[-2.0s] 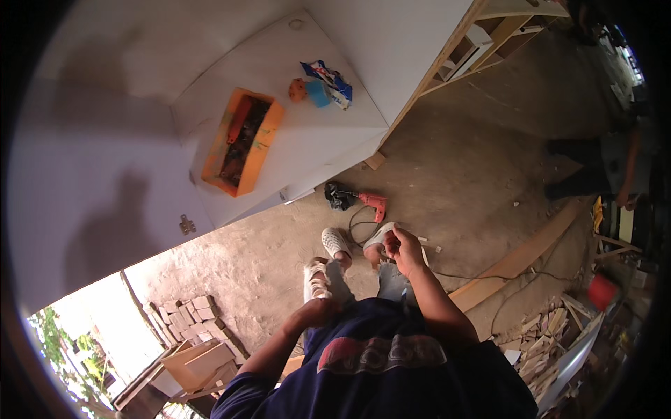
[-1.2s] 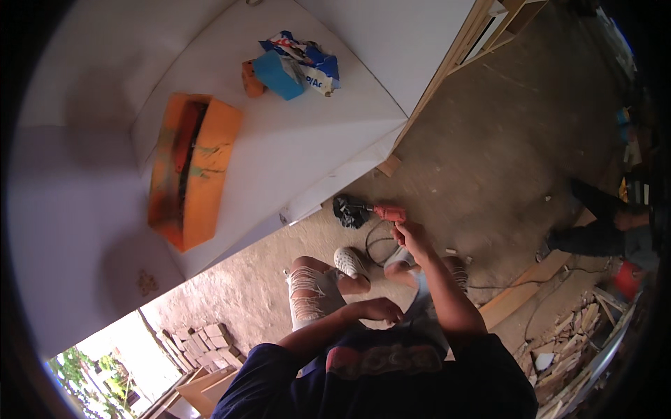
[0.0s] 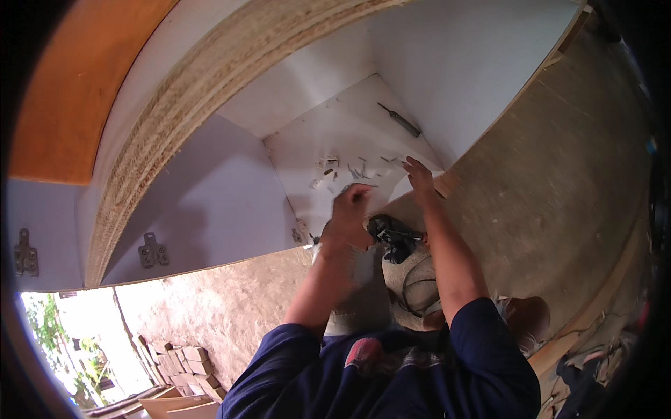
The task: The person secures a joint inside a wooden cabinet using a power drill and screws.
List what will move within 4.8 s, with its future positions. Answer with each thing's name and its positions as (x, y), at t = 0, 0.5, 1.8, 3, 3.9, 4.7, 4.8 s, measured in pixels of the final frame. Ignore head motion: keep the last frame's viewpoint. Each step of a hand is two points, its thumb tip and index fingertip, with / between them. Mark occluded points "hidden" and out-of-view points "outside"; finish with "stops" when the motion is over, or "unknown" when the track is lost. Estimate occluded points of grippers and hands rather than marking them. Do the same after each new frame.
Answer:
white plastic magnetic catch: (322, 166) (322, 166) (405, 194) (316, 181) (370, 202) (430, 228) (434, 227)
left hand: (366, 193)/(367, 189) (322, 181)/(323, 176) (401, 198)/(398, 189) (320, 181)/(318, 178) (359, 197)/(363, 189) (400, 231)/(395, 223) (384, 217)/(379, 212)
right hand: (406, 165)/(407, 155) (453, 248)/(469, 244) (416, 216)/(419, 200) (422, 229)/(423, 226) (415, 235)/(418, 222) (418, 239)/(427, 214) (423, 235)/(434, 208)

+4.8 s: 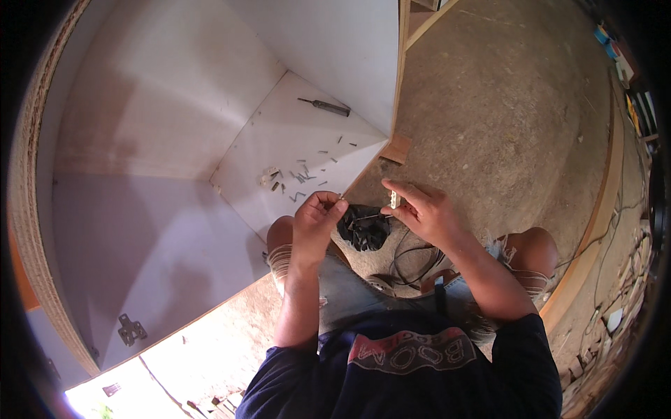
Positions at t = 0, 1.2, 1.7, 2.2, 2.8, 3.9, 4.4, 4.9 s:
white plastic magnetic catch: (394, 199) (354, 201) (336, 191) (319, 182) stops
white plastic magnetic catch: (270, 176) (279, 182) (329, 161) (366, 129) (364, 133) (374, 134) stops
left hand: (343, 205)/(337, 200) (290, 184)/(283, 178) (341, 163)/(333, 152) (370, 136)/(365, 125) (368, 132)/(362, 125) (374, 137)/(369, 130) (377, 132)/(371, 127) (375, 129)/(369, 125)
right hand: (389, 210)/(389, 177) (351, 208)/(350, 196) (380, 230)/(377, 213) (416, 237)/(411, 218) (404, 199)/(406, 184) (395, 173)/(399, 157) stops

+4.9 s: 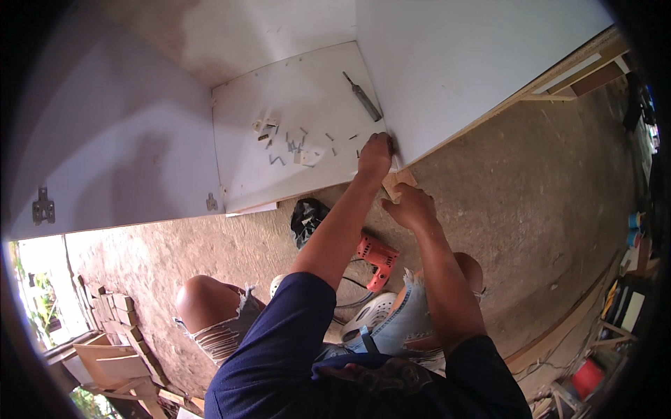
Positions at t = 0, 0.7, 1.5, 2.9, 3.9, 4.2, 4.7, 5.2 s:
white plastic magnetic catch: (391, 150) (393, 157) (385, 169) (392, 158) (392, 149) stops
left hand: (389, 148)/(387, 140) (390, 158)/(388, 152) (372, 170)/(378, 155) (389, 157)/(388, 148) (393, 155)/(387, 141) (392, 155)/(389, 144) (390, 153)/(390, 142) (389, 151)/(387, 139)

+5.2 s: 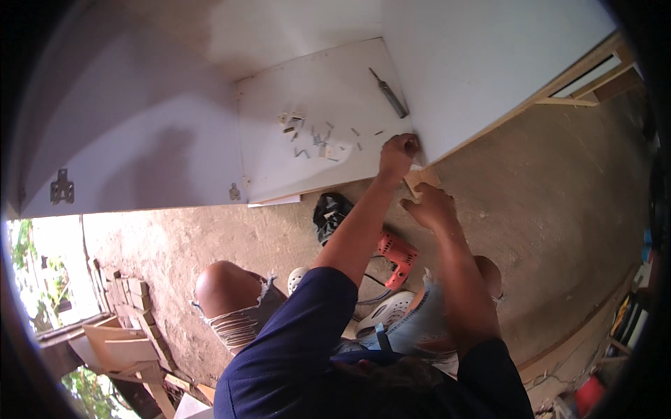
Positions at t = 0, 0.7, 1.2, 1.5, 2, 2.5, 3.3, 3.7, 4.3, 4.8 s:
red corded power drill: (396, 251) (396, 251) (396, 251) (396, 251) (399, 252) (422, 239) (401, 260) (383, 266) (381, 260) (346, 249)
small dark screw: hidden hidden hidden hidden hidden hidden hidden hidden (383, 141) (369, 134)
left hand: (412, 146)/(411, 135) (413, 149)/(412, 134) (408, 155)/(407, 140) (410, 158)/(408, 143) (380, 252)/(392, 236) (401, 238)/(416, 209) (351, 146)/(348, 141) (361, 143)/(355, 138) (388, 141)/(389, 139) (362, 127)/(368, 130)
right hand: (403, 203)/(419, 191) (405, 204)/(419, 191) (404, 205)/(420, 193) (403, 205)/(417, 193) (409, 201)/(416, 189) (420, 219)/(442, 211) (395, 291)/(417, 255) (377, 296)/(408, 259) (373, 292)/(408, 254) (360, 280)/(368, 243)

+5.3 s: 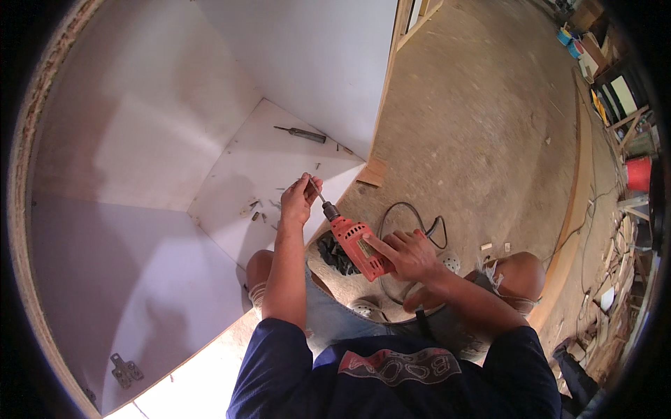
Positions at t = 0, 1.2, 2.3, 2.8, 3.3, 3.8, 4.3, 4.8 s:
red corded power drill: (360, 246) (325, 229) hidden hidden hidden (333, 218) (330, 214) (330, 212)
small dark screw: (310, 180) hidden (341, 152) (339, 151) (339, 150) (339, 150) hidden hidden
left hand: (303, 176)/(309, 177) (336, 166)/(336, 163) (343, 162)/(341, 161) (343, 161)/(340, 161) (344, 157)/(341, 156) (344, 153)/(340, 155) stops
right hand: (389, 266)/(368, 236) (310, 257)/(322, 225) (311, 250)/(316, 237) (313, 249)/(318, 237) (315, 248)/(320, 237) (316, 247)/(321, 236) (314, 249)/(331, 216) (318, 257)/(333, 214)

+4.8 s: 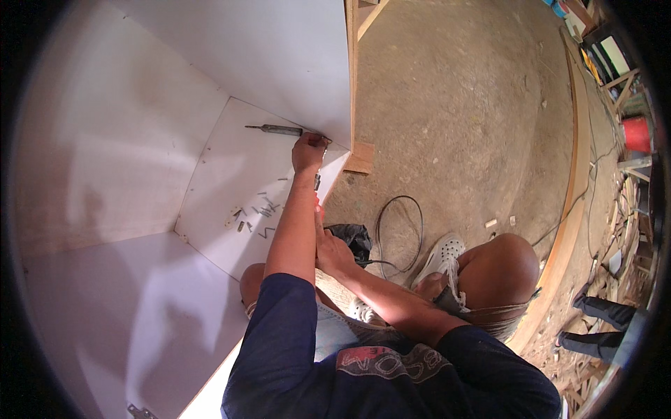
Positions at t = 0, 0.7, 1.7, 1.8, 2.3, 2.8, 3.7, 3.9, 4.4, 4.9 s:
red corded power drill: (318, 209) (320, 216) (320, 215) (314, 213) (309, 213) (311, 210) (313, 222) (302, 226) (314, 226) hidden
small dark screw: hidden hidden hidden (325, 145) (326, 144) (314, 137) (314, 137) (314, 137) hidden hidden
left hand: (327, 139)/(319, 139) (327, 145)/(320, 139) (330, 145)/(319, 138) (327, 152)/(315, 144) (317, 194)/(301, 193) (313, 188)/(301, 187) (316, 151)/(316, 147) (284, 157)/(282, 153) (321, 146)/(321, 143) (321, 140)/(319, 143)
right hand: (314, 257)/(322, 209) (310, 255)/(319, 216) (311, 255)/(322, 212) (312, 258)/(322, 211) (307, 259)/(314, 227) (319, 254)/(319, 212) (321, 253)/(312, 217) (318, 260)/(310, 216) (318, 262)/(313, 218) (312, 250)/(315, 239)

